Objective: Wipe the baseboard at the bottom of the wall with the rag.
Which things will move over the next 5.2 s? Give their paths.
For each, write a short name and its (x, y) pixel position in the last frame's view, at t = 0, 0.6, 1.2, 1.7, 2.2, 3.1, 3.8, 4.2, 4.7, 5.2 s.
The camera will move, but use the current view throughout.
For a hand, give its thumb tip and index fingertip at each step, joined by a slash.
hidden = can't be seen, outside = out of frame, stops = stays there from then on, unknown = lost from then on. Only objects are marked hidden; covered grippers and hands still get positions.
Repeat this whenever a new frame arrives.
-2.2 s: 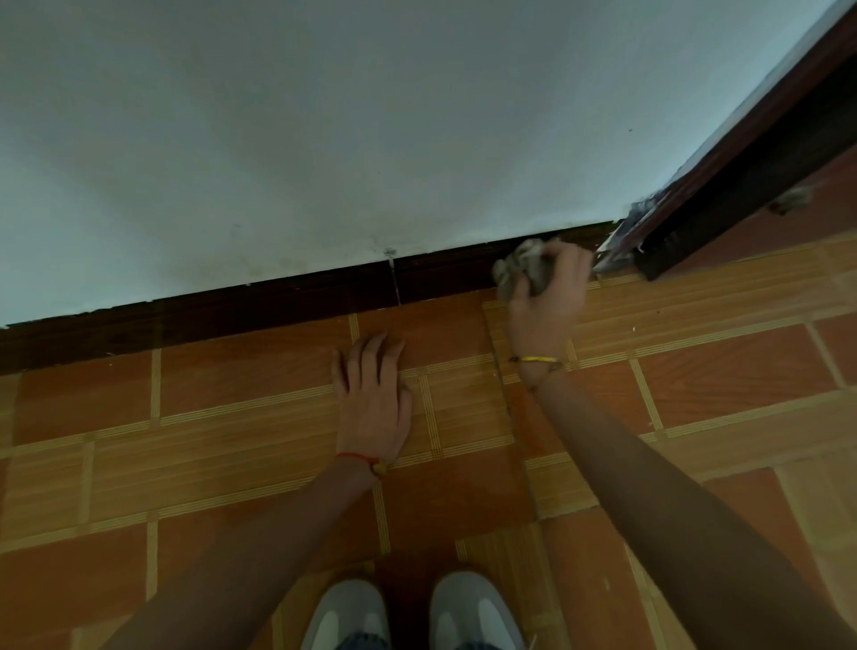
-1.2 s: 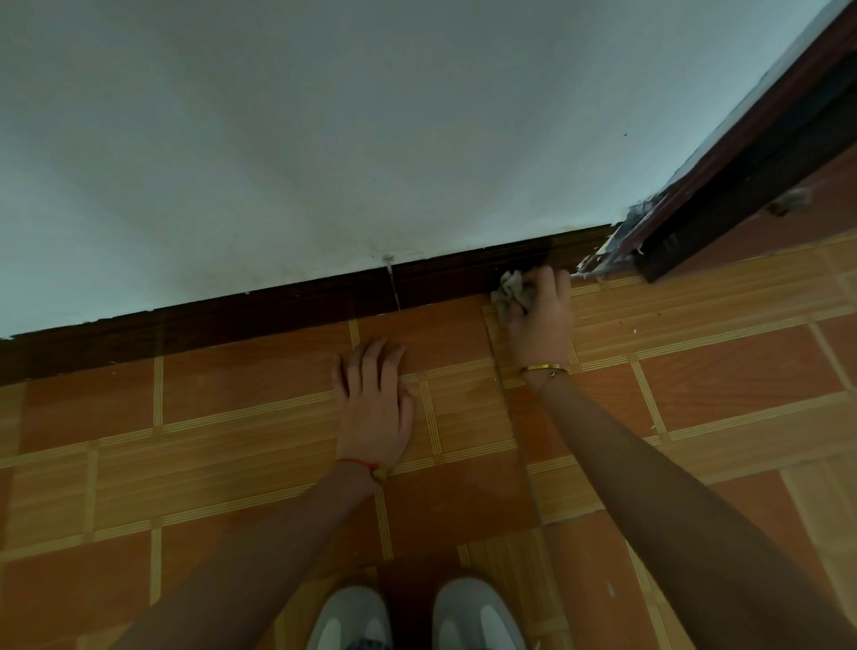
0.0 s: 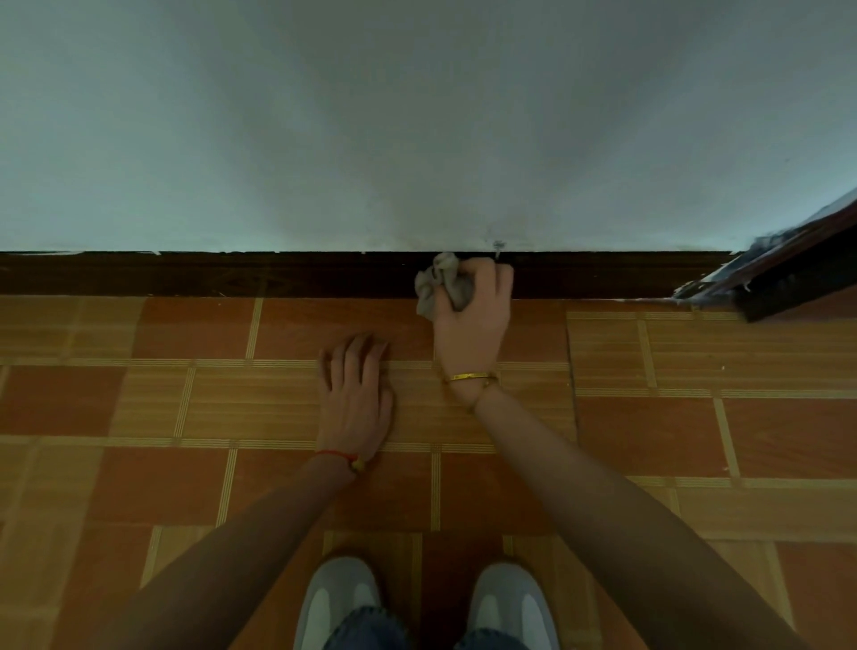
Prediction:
crumpled gray rag: (442, 283) (473, 281) (488, 306) (584, 304) (576, 280) (693, 295) (618, 293) (632, 301) (482, 308) (594, 288)
left hand: (382, 380)/(379, 348) (370, 379)/(368, 346) (372, 378)/(369, 346) (374, 382)/(371, 348) (460, 361)/(462, 329) (470, 365)/(472, 334) (469, 365)/(473, 332) (458, 377)/(465, 345) (430, 390)/(437, 358) (390, 337)/(396, 303)
right hand: (443, 287)/(459, 274) (467, 281)/(490, 272) (490, 315)/(501, 295) (590, 315)/(610, 297) (578, 284)/(600, 269) (694, 311)/(720, 286) (615, 297)/(642, 283) (632, 313)/(657, 293) (482, 317)/(492, 293) (594, 303)/(604, 264)

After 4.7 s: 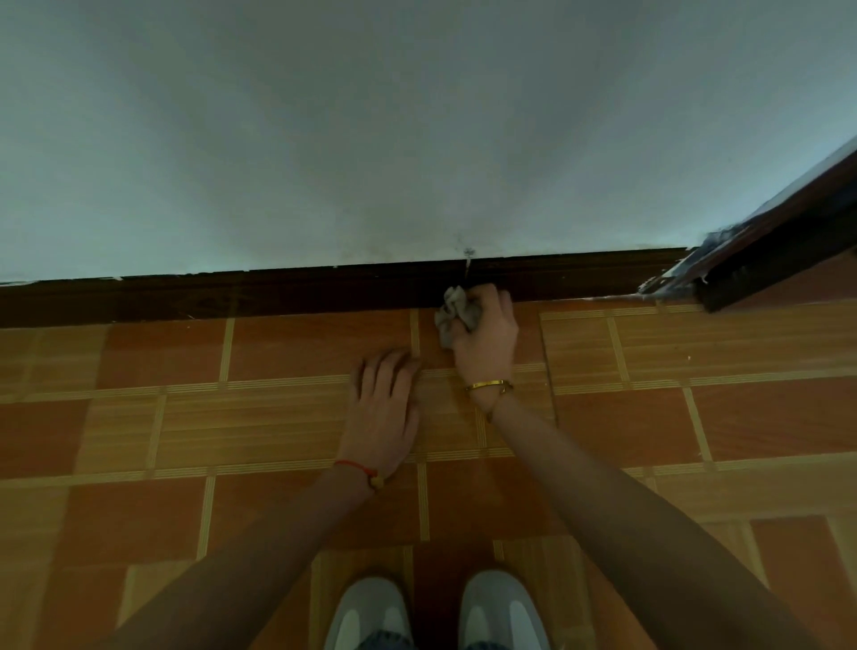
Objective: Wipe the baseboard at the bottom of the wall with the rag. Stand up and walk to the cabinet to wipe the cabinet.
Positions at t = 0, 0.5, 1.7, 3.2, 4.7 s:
crumpled gray rag: (457, 314) (561, 289) hidden hidden hidden
left hand: (411, 399)/(416, 366) (367, 349)/(370, 314) unknown
right hand: (458, 323)/(465, 299) (563, 304)/(569, 265) unknown

